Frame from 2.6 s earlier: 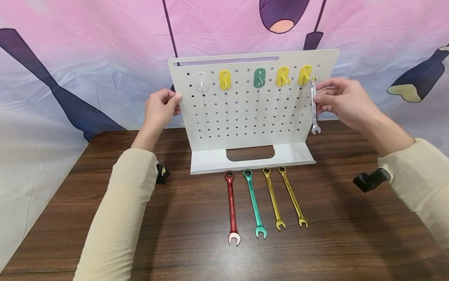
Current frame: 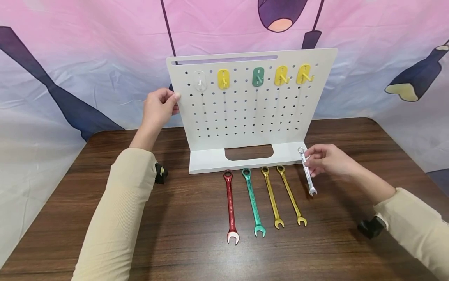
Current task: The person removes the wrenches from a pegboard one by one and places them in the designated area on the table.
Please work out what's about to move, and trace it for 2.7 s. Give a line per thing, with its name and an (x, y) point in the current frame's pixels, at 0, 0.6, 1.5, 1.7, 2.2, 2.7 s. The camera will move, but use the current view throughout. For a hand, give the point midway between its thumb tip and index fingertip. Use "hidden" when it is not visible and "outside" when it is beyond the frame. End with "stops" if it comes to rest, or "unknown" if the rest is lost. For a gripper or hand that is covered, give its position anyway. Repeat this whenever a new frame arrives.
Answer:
small silver wrench: (307, 172) (305, 184) stops
right hand: (301, 162) (296, 176) stops

